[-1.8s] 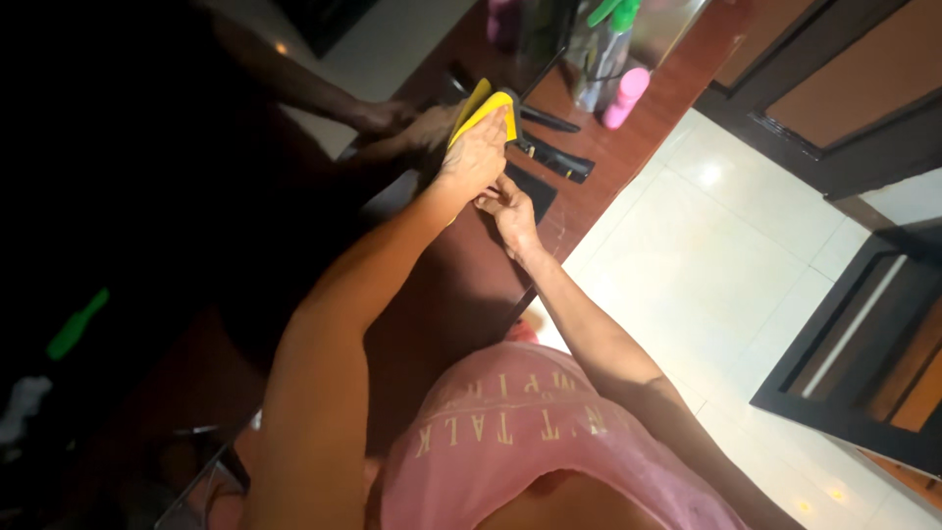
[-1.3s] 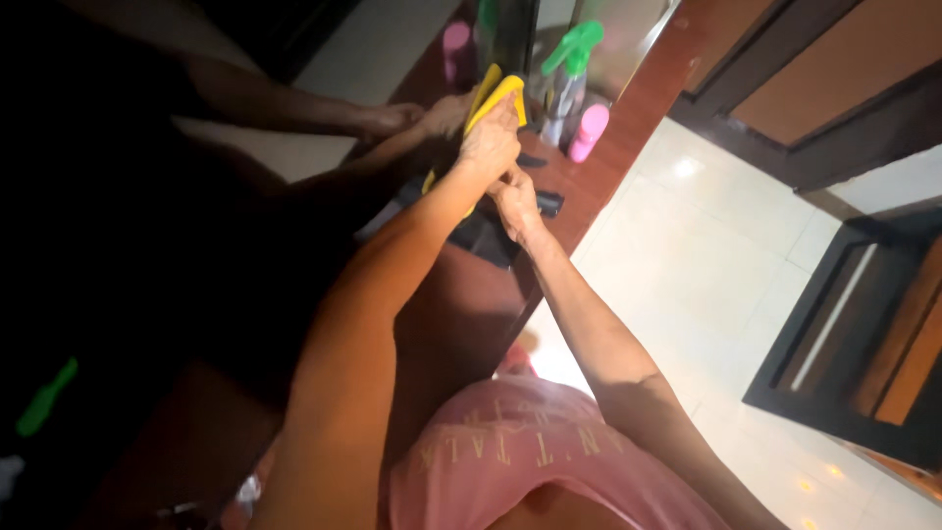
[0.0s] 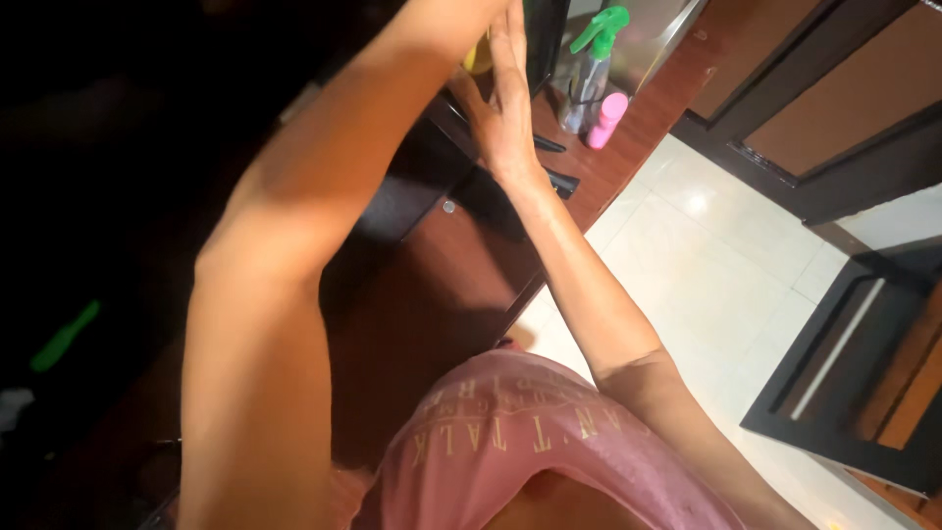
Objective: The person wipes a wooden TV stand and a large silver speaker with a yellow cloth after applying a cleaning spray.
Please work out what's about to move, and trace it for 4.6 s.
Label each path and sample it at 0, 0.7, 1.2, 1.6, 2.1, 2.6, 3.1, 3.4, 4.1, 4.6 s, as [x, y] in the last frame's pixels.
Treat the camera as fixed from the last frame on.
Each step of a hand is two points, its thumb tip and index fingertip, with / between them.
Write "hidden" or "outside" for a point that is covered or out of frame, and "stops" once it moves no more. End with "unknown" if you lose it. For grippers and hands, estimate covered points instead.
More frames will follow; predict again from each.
yellow and grey cleaning cloth: hidden hidden hidden hidden [440, 125] [426, 175] [413, 102] [403, 119] [294, 120] [348, 188]
right hand: [452, 76]/outside [437, 37]/outside [411, 75]/outside [450, 122]/[476, 53] [489, 177]/[469, 177] [480, 176]/[454, 176] [470, 166]/[451, 173] [452, 161]/[425, 169] [426, 197]/[413, 202] [423, 198]/[402, 200]

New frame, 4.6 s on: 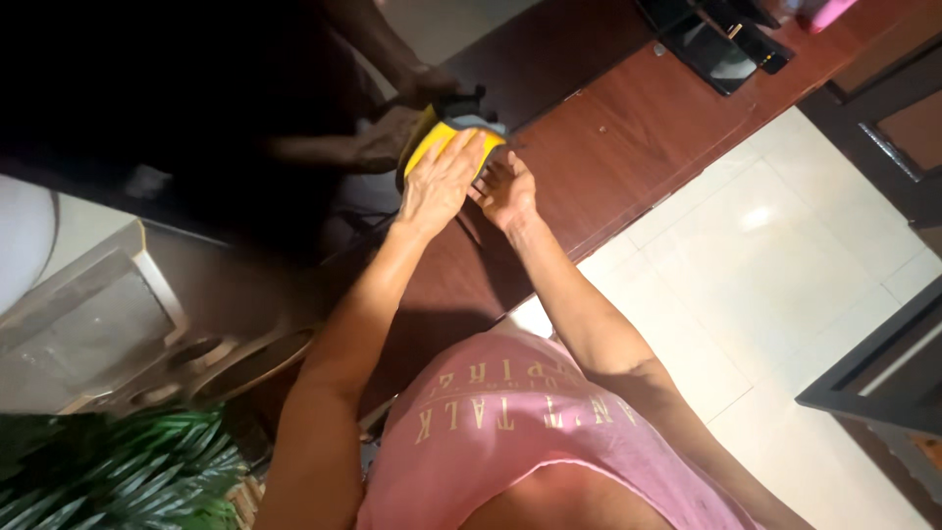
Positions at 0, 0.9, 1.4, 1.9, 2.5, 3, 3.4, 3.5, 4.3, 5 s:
yellow and grey cleaning cloth: [449, 140] hidden hidden hidden [439, 113] [546, 202] [553, 172] [557, 183] [548, 260] [514, 289]
right hand: [510, 154]/[485, 157] [537, 143]/[530, 136] [517, 150]/[502, 150] [505, 153]/[501, 151] [521, 169]/[515, 155] [592, 204]/[610, 170] [595, 226]/[618, 189] [596, 227]/[618, 189] [590, 228]/[595, 196] [588, 227]/[583, 195]

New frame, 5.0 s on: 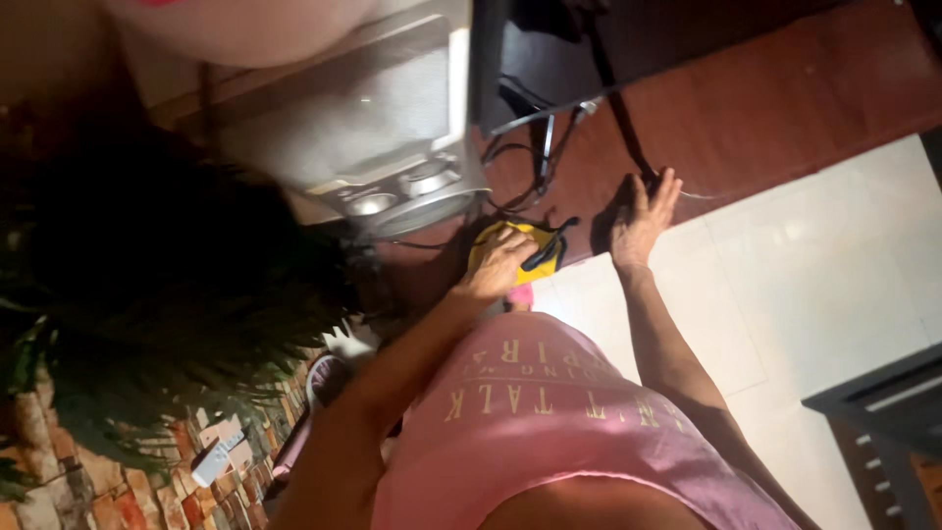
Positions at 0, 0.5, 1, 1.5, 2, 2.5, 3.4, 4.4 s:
yellow and grey cleaning cloth: [523, 250] [508, 273] [368, 161] [359, 78] [369, 68] [372, 80] [384, 61] [538, 111]
left hand: [525, 265]/[535, 251] [500, 292]/[508, 260] [335, 198]/[332, 155] [393, 70]/outside [404, 42]/outside [396, 43]/outside [405, 35]/outside [554, 138]/[589, 95]
right hand: [627, 212]/[634, 176] [552, 213]/[556, 190] [504, 114]/[522, 51] [430, 37]/outside [423, 39]/outside [402, 42]/outside [406, 40]/outside [631, 54]/outside

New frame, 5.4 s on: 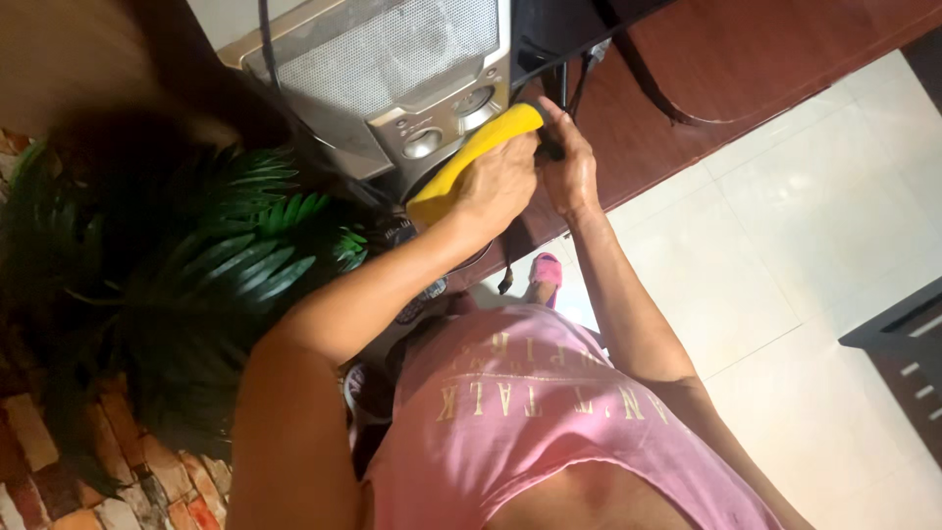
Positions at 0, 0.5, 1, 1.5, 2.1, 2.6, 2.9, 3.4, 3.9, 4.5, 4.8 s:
yellow and grey cleaning cloth: [471, 159] [480, 157] [475, 159] [443, 135] [446, 125] [447, 142] [431, 158] [353, 189] [402, 216] [434, 192] [432, 190]
left hand: [520, 175]/[517, 154] [524, 174]/[524, 153] [526, 180]/[537, 145] [462, 160]/[478, 125] [453, 163]/[445, 128] [459, 177]/[467, 148] [445, 185]/[445, 176] [354, 213]/[357, 189] [399, 211]/[391, 202] [463, 205]/[452, 173] [461, 200]/[446, 172]
right hand: [567, 117]/[538, 102] [542, 134]/[524, 123] [549, 130]/[516, 126] [516, 154]/[501, 130] [489, 154]/[494, 116] [492, 162]/[492, 125] [493, 165]/[492, 135] [480, 197]/[467, 174] [483, 212]/[472, 199] [492, 201]/[485, 191] [493, 199]/[486, 188]

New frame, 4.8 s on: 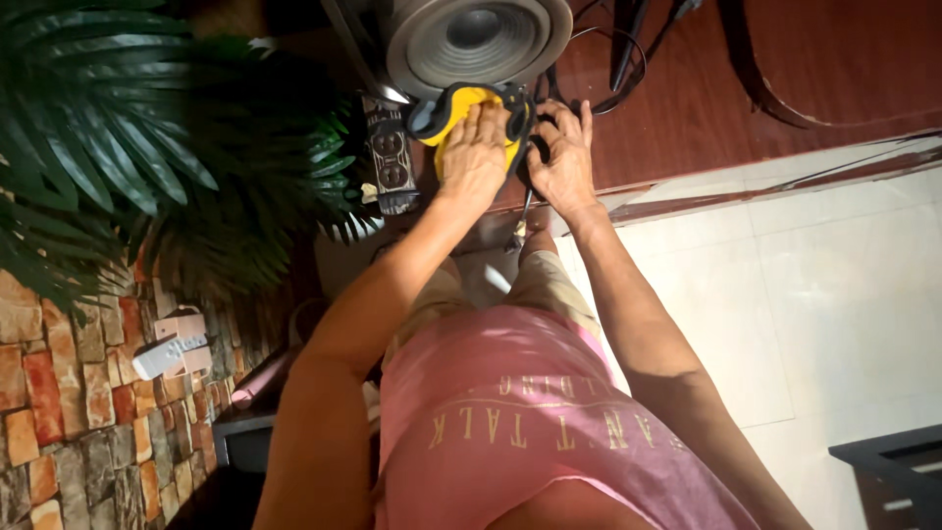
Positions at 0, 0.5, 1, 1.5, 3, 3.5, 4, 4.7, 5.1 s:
yellow and grey cleaning cloth: [471, 118] [448, 127] [434, 90] [479, 30] [460, 40] [441, 47] [428, 128] [354, 108] [383, 111]
left hand: [496, 140]/[492, 105] [454, 142]/[459, 111] [375, 73]/[380, 34] [515, 49]/outside [478, 32]/outside [430, 47]/[433, 3] [401, 116]/[381, 90] [372, 95]/[336, 76] [402, 110]/[392, 98]
right hand: [531, 149]/[528, 134] [529, 146]/[524, 134] [526, 113]/[563, 57] [511, 108]/[561, 62] [513, 105]/[556, 60] [515, 101]/[556, 57] [517, 100]/[553, 53] [476, 141]/[477, 97] [461, 152]/[457, 110]

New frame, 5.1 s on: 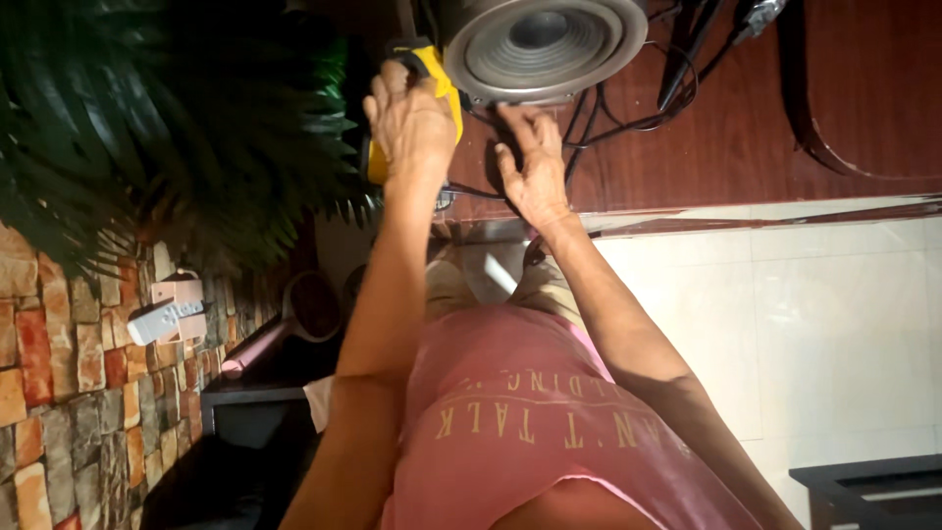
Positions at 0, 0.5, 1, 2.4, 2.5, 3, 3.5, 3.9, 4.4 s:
yellow and grey cleaning cloth: [424, 96] [434, 100] [442, 129] [452, 35] [431, 52] [414, 32] [394, 11] [412, 48] [405, 53]
black cable with plug: [574, 155] [574, 155] [574, 155] [479, 74] [471, 88] [461, 50] [494, 22] [511, 20] [512, 26]
left hand: [444, 97]/[435, 83] [440, 90]/[432, 81] [442, 78]/[432, 81] [442, 32]/[435, 14] [419, 39]/[412, 12] outside [437, 13]/outside [484, 39]/[449, 22] [456, 32]/[442, 7]
right hand: [501, 149]/[503, 104] [494, 155]/[494, 114] [492, 154]/[490, 116] [476, 124]/[490, 77] [471, 111]/[489, 61] [454, 58]/[472, 42] [492, 39]/[511, 36] [506, 39]/[527, 35] [508, 35]/[530, 30]

